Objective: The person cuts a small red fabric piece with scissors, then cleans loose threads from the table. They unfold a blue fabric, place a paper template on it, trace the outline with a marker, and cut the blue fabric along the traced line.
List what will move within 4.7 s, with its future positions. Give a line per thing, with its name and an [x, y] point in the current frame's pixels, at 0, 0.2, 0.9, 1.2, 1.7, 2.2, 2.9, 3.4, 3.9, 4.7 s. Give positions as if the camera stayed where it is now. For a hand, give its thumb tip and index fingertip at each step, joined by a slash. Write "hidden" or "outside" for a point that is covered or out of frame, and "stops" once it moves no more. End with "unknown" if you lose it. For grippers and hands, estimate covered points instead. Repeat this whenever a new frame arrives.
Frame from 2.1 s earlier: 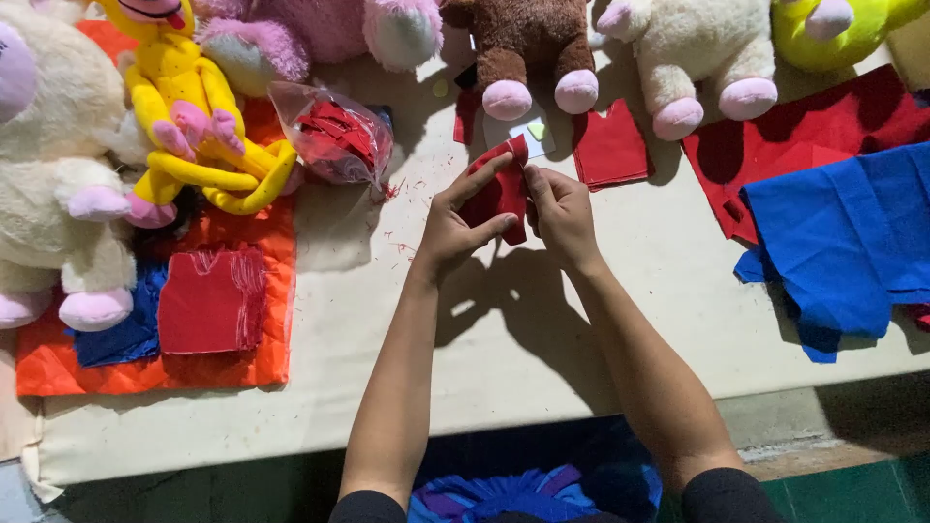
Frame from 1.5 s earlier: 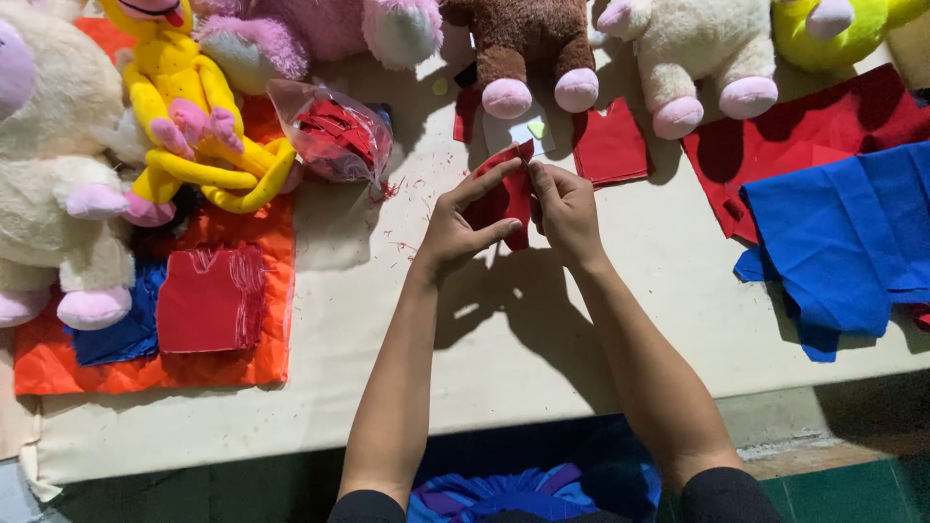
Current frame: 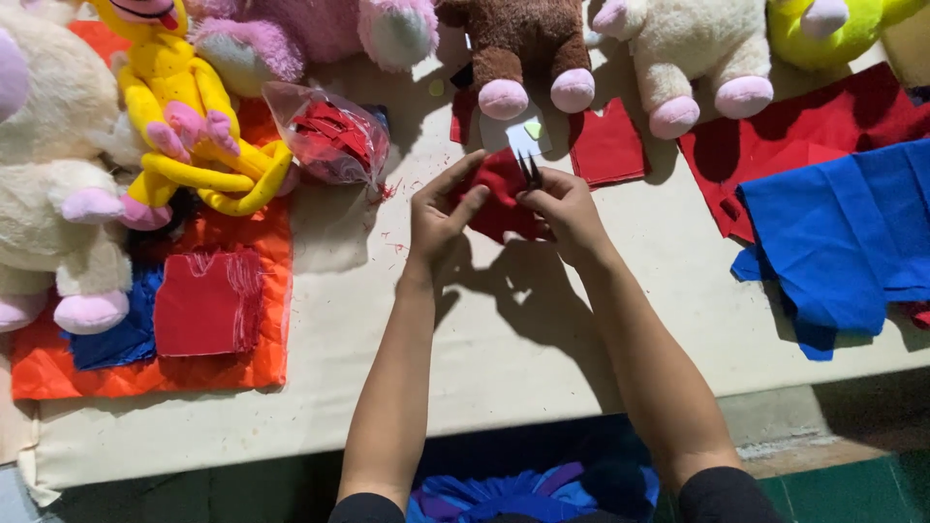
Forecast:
small red fabric piece: [501, 196] [504, 211] [471, 175] [477, 177] [504, 235] [491, 205] [490, 223] [489, 225] [482, 228] [476, 235]
thread snip scissors: [533, 180] [535, 188] [543, 179] [544, 174] [540, 180] [546, 174] [525, 198] stops
left hand: [489, 191]/[476, 150] [483, 189]/[479, 158] [437, 164]/[448, 172] [441, 168]/[456, 152] [505, 221]/[511, 194] [494, 198]/[484, 178] [493, 187]/[489, 182] [499, 193]/[495, 186] [498, 194]/[493, 187] [494, 206]/[493, 198]
right hand: [514, 190]/[517, 191] [514, 202]/[519, 204] [516, 185]/[527, 187] [534, 167]/[528, 183] [505, 196]/[514, 188] [521, 179]/[519, 175] [521, 176]/[512, 205] [518, 179]/[510, 197] [517, 178]/[517, 213] [516, 185]/[515, 217]

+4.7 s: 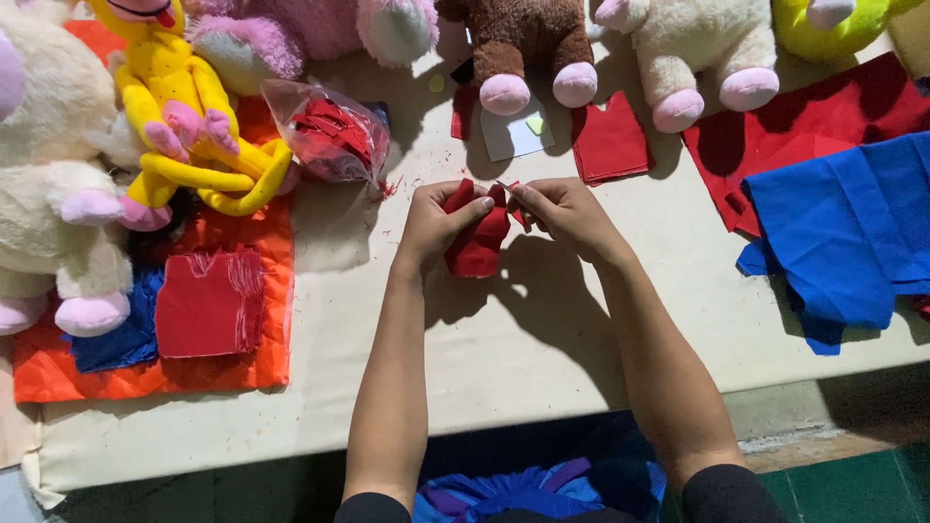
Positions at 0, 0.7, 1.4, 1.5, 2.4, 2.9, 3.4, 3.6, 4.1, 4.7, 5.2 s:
small red fabric piece: [477, 234] [520, 177] [602, 140] [603, 139] [606, 139] [607, 130] [614, 134] stops
thread snip scissors: [519, 198] [563, 155] [641, 119] [643, 119] [643, 128] [599, 145] [589, 173] [581, 170] [573, 158] [578, 151] [567, 146]
red fabric offcut strips: [519, 215] [519, 215] [519, 215] [519, 215] [519, 215] [519, 215] [521, 202] [522, 202] [320, 120] hidden hidden
clump of loose red threads: [395, 214] [395, 214] [395, 214] [395, 214] [395, 214] [395, 214] [395, 214] [395, 214] [395, 214] [466, 209] [426, 209]
left hand: [495, 204]/[493, 196] [464, 163]/[472, 165] [484, 176]/[490, 174] [484, 176]/[490, 174] [490, 178]/[494, 178] [497, 187]/[500, 187] [529, 219]/[526, 213] [521, 214]/[522, 208] [321, 112]/[322, 103] [447, 194]/[409, 169] [404, 199]/[355, 195]
right hand: [516, 183]/[515, 214] [545, 158]/[545, 151] [633, 119]/[638, 112] [636, 122]/[642, 114] [645, 136]/[652, 106] [600, 157]/[604, 123] [576, 150]/[571, 138] [571, 152]/[567, 149] [562, 165]/[563, 127] [559, 161]/[575, 127] [546, 163]/[557, 138]

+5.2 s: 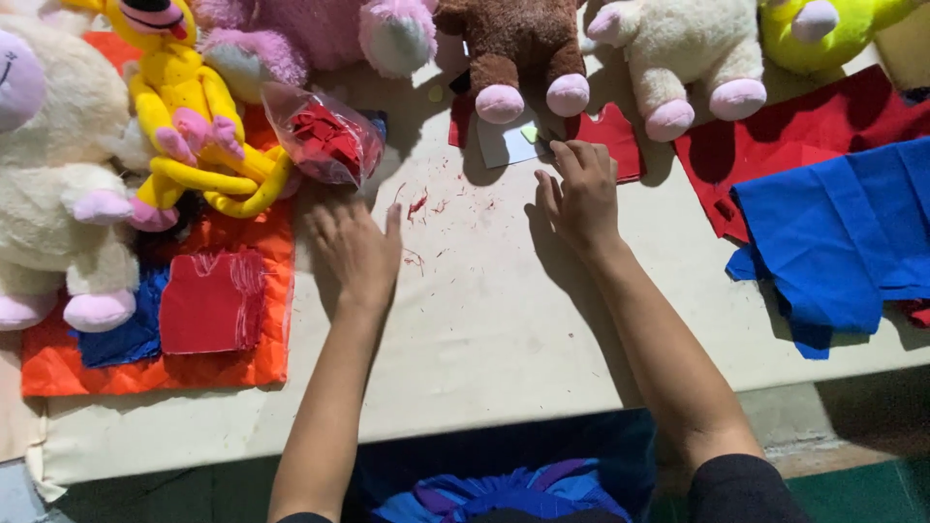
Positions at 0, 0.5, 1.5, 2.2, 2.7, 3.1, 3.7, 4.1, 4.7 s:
clump of loose red threads: [423, 212] [442, 222] [442, 222] [452, 222] [459, 222] [465, 232] [438, 245] [469, 233] [449, 238]
left hand: [402, 203]/[355, 199] [395, 217]/[343, 218] [406, 216]/[373, 202] [485, 203]/[467, 175] [475, 177]/[459, 153] [424, 197]/[455, 212] [417, 196]/[399, 168] [469, 219]/[459, 183] [364, 189]/[421, 189]
right hand: [540, 170]/[551, 146] [543, 170]/[554, 146] [541, 168]/[550, 149] [501, 202]/[499, 173] [489, 202]/[504, 165] [494, 208]/[490, 174] [480, 246]/[459, 219] [496, 238]/[488, 201] [462, 196]/[455, 158]

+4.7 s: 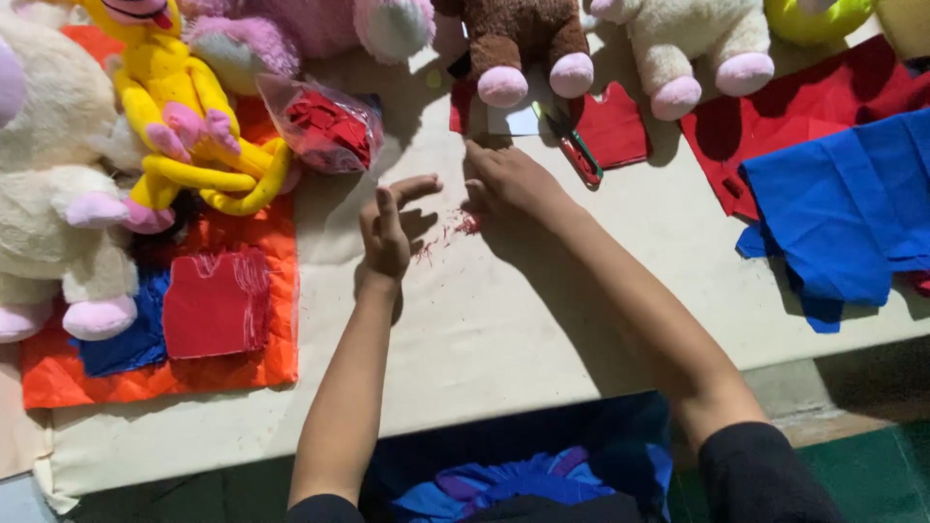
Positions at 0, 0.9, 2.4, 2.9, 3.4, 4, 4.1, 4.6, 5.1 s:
clump of loose red threads: [459, 227] [434, 250] [475, 218] [475, 218] [479, 215] [479, 214] [475, 219] [485, 222] [476, 221]
left hand: [375, 179]/[432, 177] [317, 188]/[376, 166] [324, 185]/[395, 179] [334, 187]/[400, 185] [306, 183]/[378, 172] [481, 216]/[464, 179] [445, 201]/[432, 161] [513, 244]/[479, 182] [469, 217]/[470, 182]
right hand: [471, 183]/[463, 144] [453, 254]/[444, 208] [474, 386]/[429, 350] [465, 316]/[445, 280] [404, 266]/[410, 228] [486, 237]/[487, 181] [515, 198]/[532, 146] [502, 194]/[507, 152] [494, 217]/[480, 175]

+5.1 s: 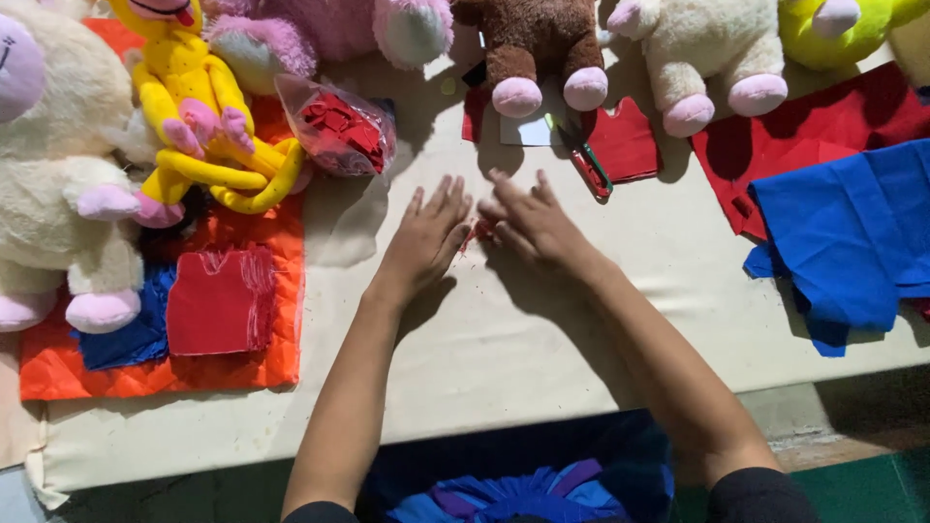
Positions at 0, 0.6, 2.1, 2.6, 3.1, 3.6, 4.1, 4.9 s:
left hand: [473, 228]/[475, 193] [461, 227]/[471, 185] [387, 191]/[414, 162] [374, 190]/[407, 164] [380, 189]/[413, 164] [331, 180]/[386, 149] [324, 183]/[388, 153] [480, 263]/[415, 227]
right hand: [497, 229]/[485, 187] [522, 229]/[523, 173] [559, 271]/[615, 239] [453, 438]/[416, 395] [472, 335]/[459, 276] [404, 297]/[419, 246] [422, 282]/[443, 236] [496, 242]/[496, 206]

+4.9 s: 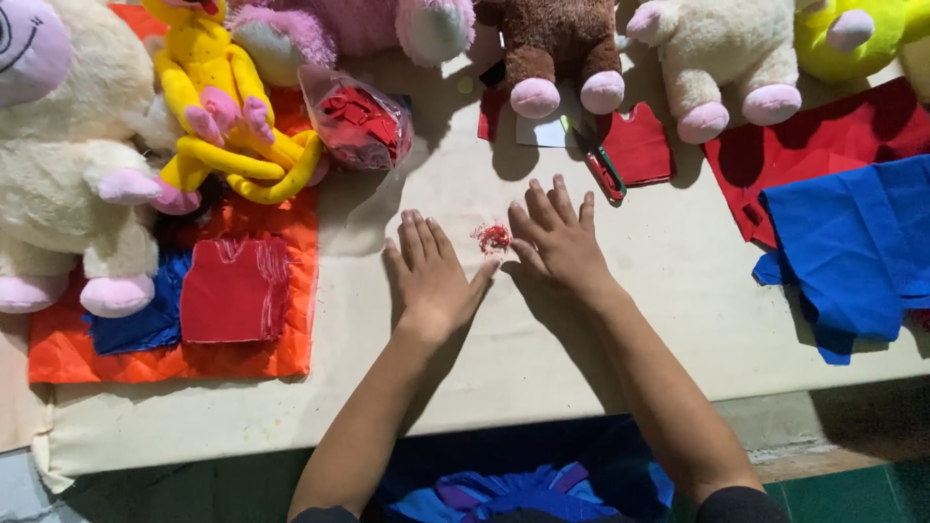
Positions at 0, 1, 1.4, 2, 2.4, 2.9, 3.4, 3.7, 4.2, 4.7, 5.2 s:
left hand: [495, 263]/[431, 225] [483, 254]/[474, 210] [483, 246]/[475, 215] [472, 233]/[467, 206] [464, 213]/[461, 199] [463, 212]/[462, 201] [465, 214]/[464, 205] [470, 224]/[469, 213] [490, 234]/[492, 227] [484, 238]/[480, 232] [490, 241]/[486, 235]
right hand: [510, 243]/[510, 207] [510, 260]/[505, 211] [516, 260]/[512, 224] [515, 243]/[502, 221] [503, 253]/[487, 243] [501, 252]/[482, 244] [498, 251]/[485, 243] [515, 233]/[509, 219] [518, 238]/[511, 229] [510, 243]/[501, 230] [516, 241]/[508, 232]

